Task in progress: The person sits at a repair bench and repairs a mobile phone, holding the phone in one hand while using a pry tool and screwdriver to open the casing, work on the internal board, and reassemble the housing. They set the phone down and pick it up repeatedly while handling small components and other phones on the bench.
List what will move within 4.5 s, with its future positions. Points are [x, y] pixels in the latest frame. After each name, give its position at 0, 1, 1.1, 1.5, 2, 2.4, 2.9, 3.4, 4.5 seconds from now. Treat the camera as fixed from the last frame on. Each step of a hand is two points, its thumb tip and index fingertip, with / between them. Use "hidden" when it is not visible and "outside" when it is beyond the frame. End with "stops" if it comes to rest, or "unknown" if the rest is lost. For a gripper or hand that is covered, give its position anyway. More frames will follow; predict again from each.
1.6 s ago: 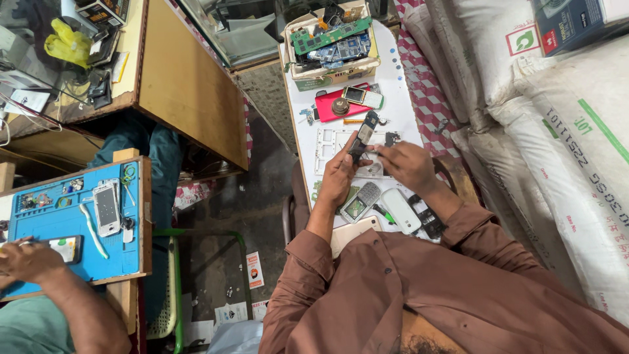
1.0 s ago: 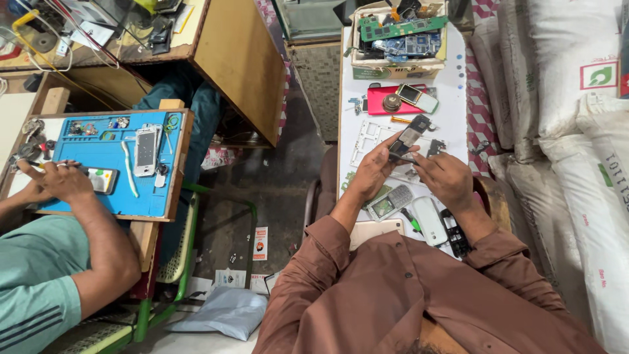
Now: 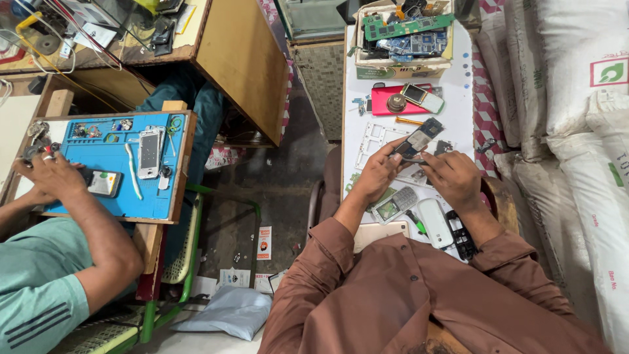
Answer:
blue phone circuit board: [419, 140] [409, 134] [409, 134] [414, 140] [416, 139] [426, 174] [466, 172] [516, 153] [494, 138]
grey-handled metal pry tool: [432, 165] [441, 149] [455, 157] [519, 168] [505, 163] [466, 186] [512, 179] [545, 168] [527, 147]
left hand: [401, 154]/[411, 138] [386, 143]/[400, 133] [386, 143]/[400, 134] [390, 148]/[404, 140] [392, 147]/[405, 138] [414, 178]/[426, 170] [366, 184]/[369, 171] [305, 226]/[306, 232] [319, 234]/[309, 236]
right hand: [423, 167]/[423, 153] [437, 153]/[443, 143] [444, 149]/[449, 143] [516, 150]/[478, 150] [496, 142]/[482, 129] [443, 170]/[438, 160] [491, 159]/[485, 153] [531, 145]/[534, 146] [507, 127]/[511, 126]

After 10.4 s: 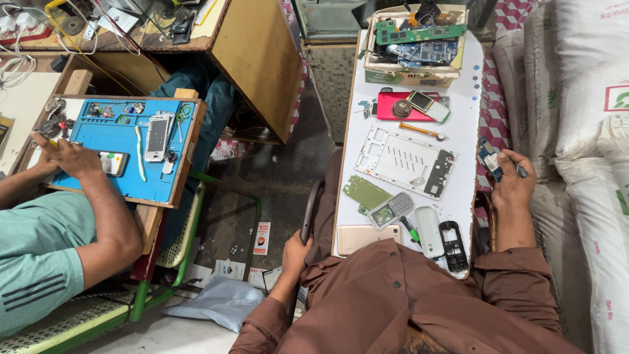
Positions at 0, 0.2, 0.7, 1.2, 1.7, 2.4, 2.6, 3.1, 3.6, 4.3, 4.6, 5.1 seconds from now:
blue phone circuit board: [490, 159] [491, 159] [489, 161] [489, 161] [488, 162] [505, 168] [465, 168] [411, 171] [429, 167] [422, 171] stops
grey-handled metal pry tool: [520, 169] [520, 169] [519, 170] [518, 171] [518, 173] [541, 193] [507, 182] [444, 178] [467, 176] [461, 181] stops
left hand: [312, 234]/[306, 232] [312, 235]/[306, 232] [312, 235]/[306, 234] [313, 236]/[306, 233] [312, 236]/[304, 233] [288, 202]/[282, 193] [249, 179]/[244, 171] [211, 147]/[216, 124] [421, 180]/[411, 155] [402, 166]/[404, 152] [397, 163]/[399, 149] [404, 166]/[404, 152]
right hand: [501, 151]/[505, 149] [500, 150]/[504, 149] [499, 152]/[504, 150] [499, 152]/[504, 151] [499, 151]/[503, 148] [521, 166]/[529, 161] [481, 163]/[487, 159] [421, 163]/[427, 158] [441, 163]/[446, 160] stops

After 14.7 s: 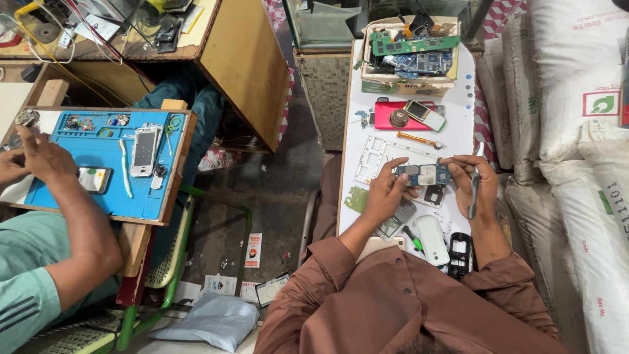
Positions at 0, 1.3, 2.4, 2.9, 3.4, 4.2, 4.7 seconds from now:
blue phone circuit board: [424, 174] [423, 176] [422, 175] [422, 176] [423, 166] [418, 151] [420, 150]
left hand: [405, 175]/[406, 159] [409, 179]/[408, 162] [409, 180]/[409, 164] [409, 181]/[409, 165] [409, 171]/[409, 154] [404, 157]/[407, 140] [409, 159]/[409, 146]
right hand: [452, 166]/[457, 158] [449, 169]/[452, 158] [450, 169]/[452, 159] [449, 169]/[453, 158] [449, 161]/[452, 154] [478, 167]/[446, 150] [442, 167]/[442, 160]

